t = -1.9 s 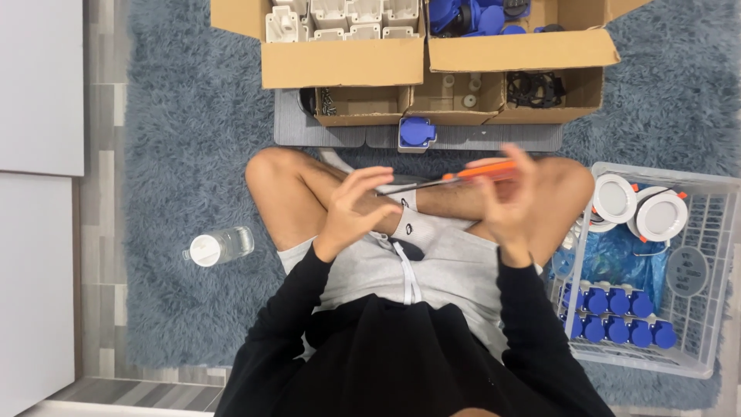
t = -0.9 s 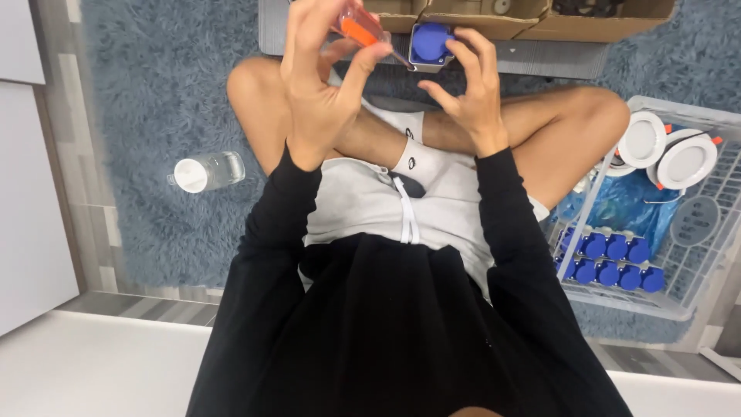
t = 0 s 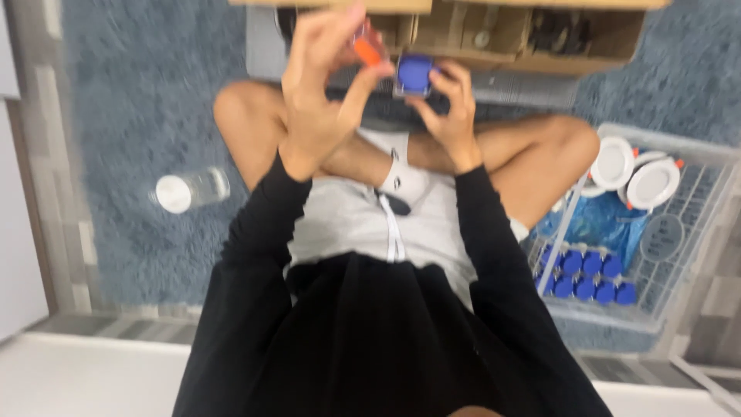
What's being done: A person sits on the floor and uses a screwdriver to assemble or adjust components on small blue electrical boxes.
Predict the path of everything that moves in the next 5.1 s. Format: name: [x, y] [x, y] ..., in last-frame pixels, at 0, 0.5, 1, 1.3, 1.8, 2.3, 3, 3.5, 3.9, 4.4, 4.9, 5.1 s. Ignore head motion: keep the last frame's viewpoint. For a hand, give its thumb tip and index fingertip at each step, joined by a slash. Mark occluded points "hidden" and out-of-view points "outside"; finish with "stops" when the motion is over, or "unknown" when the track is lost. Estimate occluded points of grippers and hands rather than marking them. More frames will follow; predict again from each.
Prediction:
orange-handled screwdriver: [373, 54] [391, 50] [391, 46] [391, 32] [394, 39] [390, 47] [401, 43] [405, 44] [409, 41] [406, 47] [408, 52] [407, 58]
left hand: [391, 64]/[359, 14] [422, 73]/[400, 10] [390, 40]/outside [416, 48]/outside [422, 58]/outside [418, 63]/[409, 6] [423, 62]/[419, 6] [430, 66]/outside [411, 55]/outside [406, 55]/[420, 3] [407, 57]/[426, 12] [427, 77]/[428, 29]

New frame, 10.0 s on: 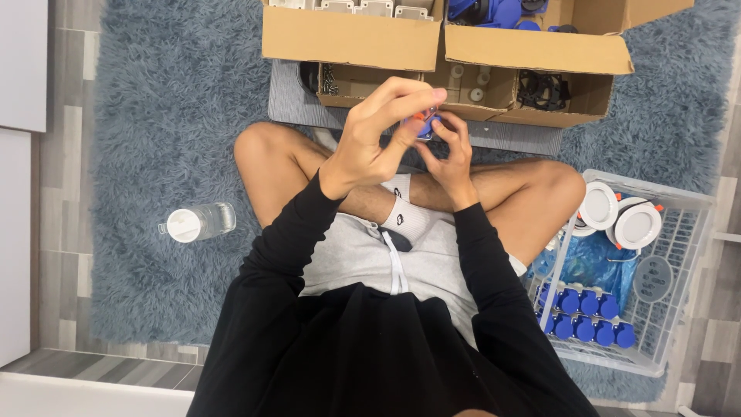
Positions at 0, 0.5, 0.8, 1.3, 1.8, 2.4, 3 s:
orange-handled screwdriver: [424, 115] [425, 114] [425, 118] [337, 82] [293, 74] [305, 77] [305, 84]
left hand: [425, 125]/[441, 98] [421, 120]/[438, 90] [429, 131]/[442, 89] [354, 94]/[305, 54] [305, 79]/[251, 56] [321, 78]/[282, 67] [320, 85]/[278, 73]

